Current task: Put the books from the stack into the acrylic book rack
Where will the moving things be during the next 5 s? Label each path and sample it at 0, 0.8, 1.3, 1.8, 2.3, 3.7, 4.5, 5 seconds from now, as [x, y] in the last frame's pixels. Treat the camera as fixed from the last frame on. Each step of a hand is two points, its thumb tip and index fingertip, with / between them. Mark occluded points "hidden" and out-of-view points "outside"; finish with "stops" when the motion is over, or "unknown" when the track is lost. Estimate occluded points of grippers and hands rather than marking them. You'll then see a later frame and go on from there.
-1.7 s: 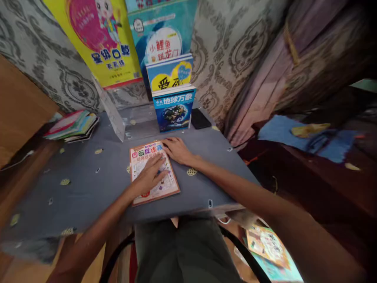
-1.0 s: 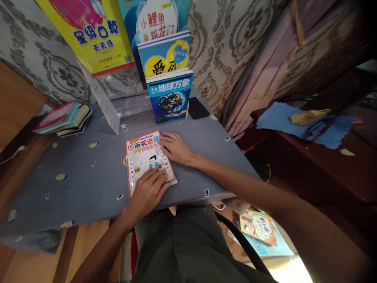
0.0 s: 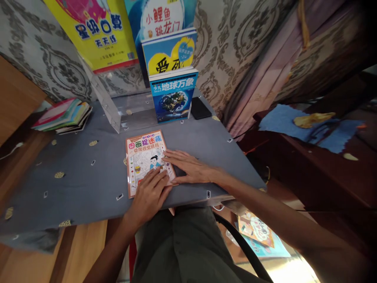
orange-bordered picture puzzle book: [151, 162] [150, 163] [152, 162] [152, 161] [148, 163] [149, 158] [140, 158] [141, 156]
left hand: [169, 186]/[172, 178] [144, 146]/[142, 139] [143, 146]/[142, 139] [142, 146]/[142, 139] [140, 146]/[141, 139] [128, 139]/[130, 138] [121, 136]/[131, 134] [110, 133]/[127, 131]
right hand: [171, 183]/[161, 160] [168, 180]/[158, 156] [153, 151]/[152, 137] [155, 156]/[154, 140] [165, 184]/[163, 159] [168, 178]/[164, 149] [155, 176]/[149, 151] [156, 161]/[159, 134]

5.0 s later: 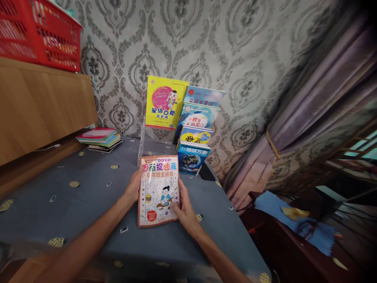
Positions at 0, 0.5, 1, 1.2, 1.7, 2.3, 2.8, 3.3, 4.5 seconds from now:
orange-bordered picture puzzle book: [159, 191] [159, 193] [158, 193] [160, 194] [164, 181] [164, 179] [165, 177] [164, 175] [163, 161]
left hand: [145, 164]/[154, 166] [140, 162]/[158, 167] [151, 173]/[153, 173] [155, 177]/[156, 175] [159, 173]/[155, 166] [159, 181]/[159, 172] [147, 164]/[150, 167] [148, 168]/[151, 169] [149, 159]/[148, 159]
right hand: [171, 201]/[178, 179] [176, 188]/[172, 178] [175, 189]/[171, 182] [175, 189]/[172, 183] [181, 181]/[177, 176] [181, 182]/[176, 179] [181, 183]/[177, 178] [180, 182]/[176, 177] [180, 165]/[176, 160]

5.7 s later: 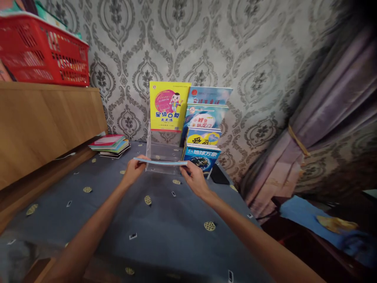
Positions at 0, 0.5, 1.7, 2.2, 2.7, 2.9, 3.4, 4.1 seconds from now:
orange-bordered picture puzzle book: [161, 164] [160, 162] [165, 120] [167, 116] [168, 118] [168, 117] [166, 125] [165, 125]
left hand: [147, 163]/[150, 163] [147, 157]/[149, 156] [149, 123]/[151, 121] [153, 119]/[152, 117] [154, 121]/[154, 117] [155, 120]/[155, 117] [151, 124]/[151, 124] [150, 123]/[150, 124]
right hand: [181, 168]/[177, 167] [180, 167]/[175, 161] [181, 125]/[177, 122] [182, 117]/[181, 116] [183, 112]/[185, 101] [185, 109]/[189, 92] [183, 118]/[179, 107] [181, 126]/[174, 120]

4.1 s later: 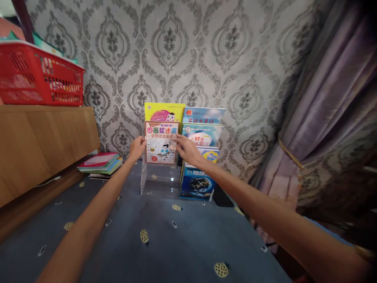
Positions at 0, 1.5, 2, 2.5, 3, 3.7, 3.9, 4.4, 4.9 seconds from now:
right hand: [177, 146]/[170, 140] [168, 160]/[163, 155] [168, 160]/[162, 157] [164, 181]/[157, 179] [164, 208]/[156, 205] [167, 216]/[160, 212] [167, 217]/[160, 215] [168, 217]/[162, 216] [169, 218]/[163, 217]

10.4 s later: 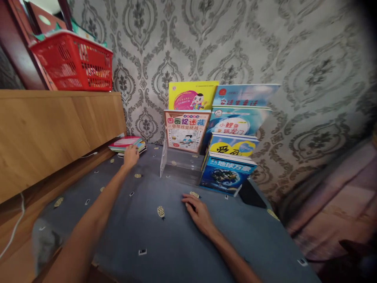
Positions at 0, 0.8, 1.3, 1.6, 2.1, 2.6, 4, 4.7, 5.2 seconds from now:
pink booklet: [125, 142] [125, 142] [124, 143] [126, 149] [129, 158] [142, 197] [201, 248] stops
left hand: [137, 152]/[140, 149] [127, 152]/[129, 148] [126, 151]/[128, 152] [135, 159]/[136, 154] [129, 171]/[134, 163] [139, 176]/[140, 173] [180, 201]/[186, 201] [180, 212]/[183, 203] [183, 211]/[184, 205]
right hand: [186, 204]/[180, 202] [186, 203]/[180, 201] [186, 203]/[180, 202] [186, 203]/[180, 203] [186, 203]/[180, 202] [185, 205]/[179, 203] [188, 214]/[180, 208] [208, 209]/[200, 203] [210, 206]/[201, 201]

